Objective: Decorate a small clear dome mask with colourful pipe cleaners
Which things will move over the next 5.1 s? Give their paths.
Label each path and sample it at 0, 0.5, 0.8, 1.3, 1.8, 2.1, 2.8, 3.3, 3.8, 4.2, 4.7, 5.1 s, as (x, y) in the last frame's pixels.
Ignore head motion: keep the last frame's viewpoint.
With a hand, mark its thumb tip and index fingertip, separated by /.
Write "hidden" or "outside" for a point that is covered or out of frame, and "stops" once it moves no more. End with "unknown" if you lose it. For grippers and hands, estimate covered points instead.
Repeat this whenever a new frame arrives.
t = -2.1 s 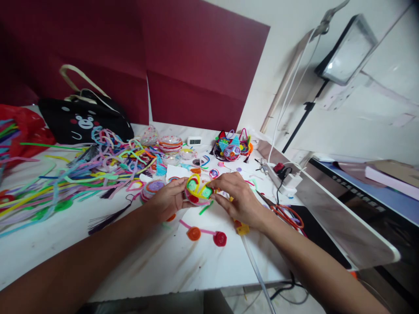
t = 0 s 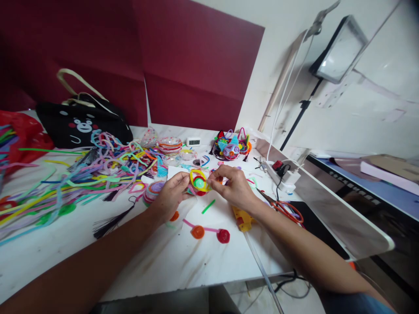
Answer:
clear dome mask with yellow-rimmed green eyes: (199, 183) (200, 182) (199, 183) (198, 182) (199, 179) (203, 182) (207, 185) (202, 191) (211, 180) (209, 180) (203, 176) (202, 172)
left hand: (194, 178)/(193, 181) (194, 177)/(193, 180) (192, 178)/(192, 181) (191, 177)/(191, 180) (188, 177)/(191, 174) (192, 180)/(197, 174) (209, 203)/(200, 169) (210, 204)/(200, 169) (199, 185)/(199, 173) (199, 185)/(198, 186) (193, 180)/(191, 181) (192, 176)/(191, 175)
right hand: (210, 181)/(209, 184) (210, 181)/(209, 183) (211, 182)/(209, 185) (209, 182)/(207, 185) (223, 181)/(220, 171) (216, 184)/(215, 184) (219, 189)/(221, 189) (214, 193)/(216, 193) (222, 183)/(223, 180) (222, 183)/(221, 180) (259, 208)/(254, 204) (269, 223)/(261, 217)

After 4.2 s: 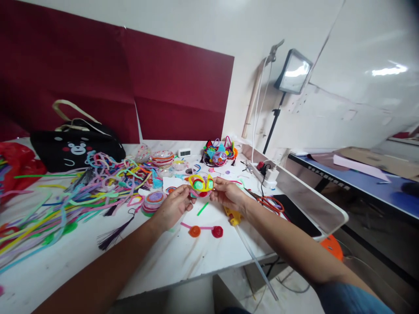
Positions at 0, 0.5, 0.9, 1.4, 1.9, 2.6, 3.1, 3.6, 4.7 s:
clear dome mask with yellow-rimmed green eyes: (200, 185) (195, 182) (194, 179) (195, 179) (195, 183) (201, 184) stops
left hand: (192, 189)/(191, 191) (187, 187)/(185, 187) (185, 184)/(185, 183) (189, 185)/(186, 184) (189, 186)/(185, 185) (191, 187)/(190, 185) (195, 188)/(194, 186) stops
right hand: (211, 186)/(211, 183) (243, 203)/(240, 200) (254, 214)/(248, 211) (248, 217)/(241, 213) (246, 221)/(240, 219) (216, 191)/(212, 180) (217, 192)/(211, 183) (217, 192)/(213, 186) (215, 192)/(211, 189)

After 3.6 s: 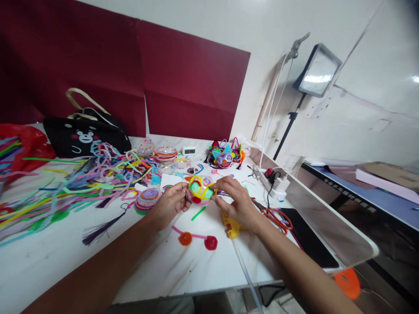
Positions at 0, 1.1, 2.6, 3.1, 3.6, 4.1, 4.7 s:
left hand: (191, 191)/(192, 189) (191, 190)/(192, 189) (191, 190)/(190, 187) (192, 194)/(194, 189) (187, 184)/(190, 178) (196, 193)/(196, 181) (196, 193)/(193, 180)
right hand: (214, 198)/(210, 190) (212, 198)/(208, 193) (215, 193)/(210, 187) (215, 191)/(213, 190) (213, 192)/(215, 191) (210, 196)/(212, 194) (225, 205)/(221, 205)

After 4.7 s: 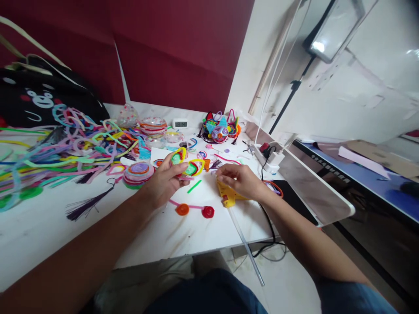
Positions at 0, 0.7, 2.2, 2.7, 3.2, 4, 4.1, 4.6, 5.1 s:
clear dome mask with yellow-rimmed green eyes: (187, 165) (189, 167) (183, 165) (180, 167) (191, 161) (210, 161) (209, 160) (208, 165) (203, 159)
left hand: (190, 165)/(186, 152) (193, 170)/(189, 158) (192, 172)/(186, 158) (185, 166)/(178, 157) (181, 159)/(183, 158) (188, 167)/(188, 162) (189, 167)/(189, 161) (198, 164)/(193, 162) (196, 160)/(189, 161)
right hand: (221, 177)/(217, 177) (221, 185)/(215, 181) (197, 177)/(192, 179) (193, 172)/(193, 157) (201, 162)/(201, 156) (224, 161)/(219, 150) (223, 162)/(218, 151) (224, 164)/(219, 153) (225, 155)/(222, 148)

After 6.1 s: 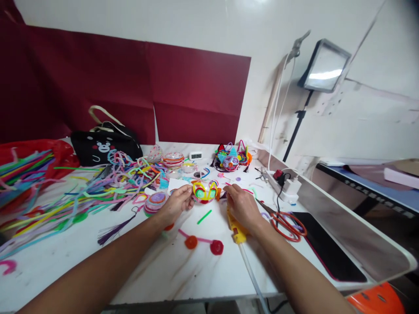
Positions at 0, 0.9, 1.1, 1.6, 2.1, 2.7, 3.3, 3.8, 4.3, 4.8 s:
right hand: (231, 197)/(223, 191) (234, 192)/(231, 191) (235, 191)/(231, 191) (237, 191)/(234, 192) (237, 191)/(235, 194) (236, 193)/(234, 197) (235, 194)/(233, 198) (233, 195)/(229, 197) (232, 176)/(225, 174) (216, 161)/(213, 156)

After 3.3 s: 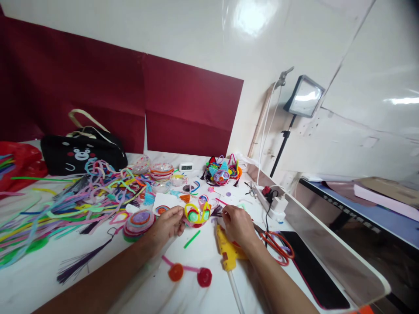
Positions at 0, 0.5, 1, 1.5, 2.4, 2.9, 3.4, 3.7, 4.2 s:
right hand: (226, 214)/(224, 218) (224, 214)/(220, 217) (224, 193)/(216, 191) (207, 175)/(205, 170) (208, 168)/(210, 163) (211, 173)/(208, 163) (212, 176)/(206, 165) stops

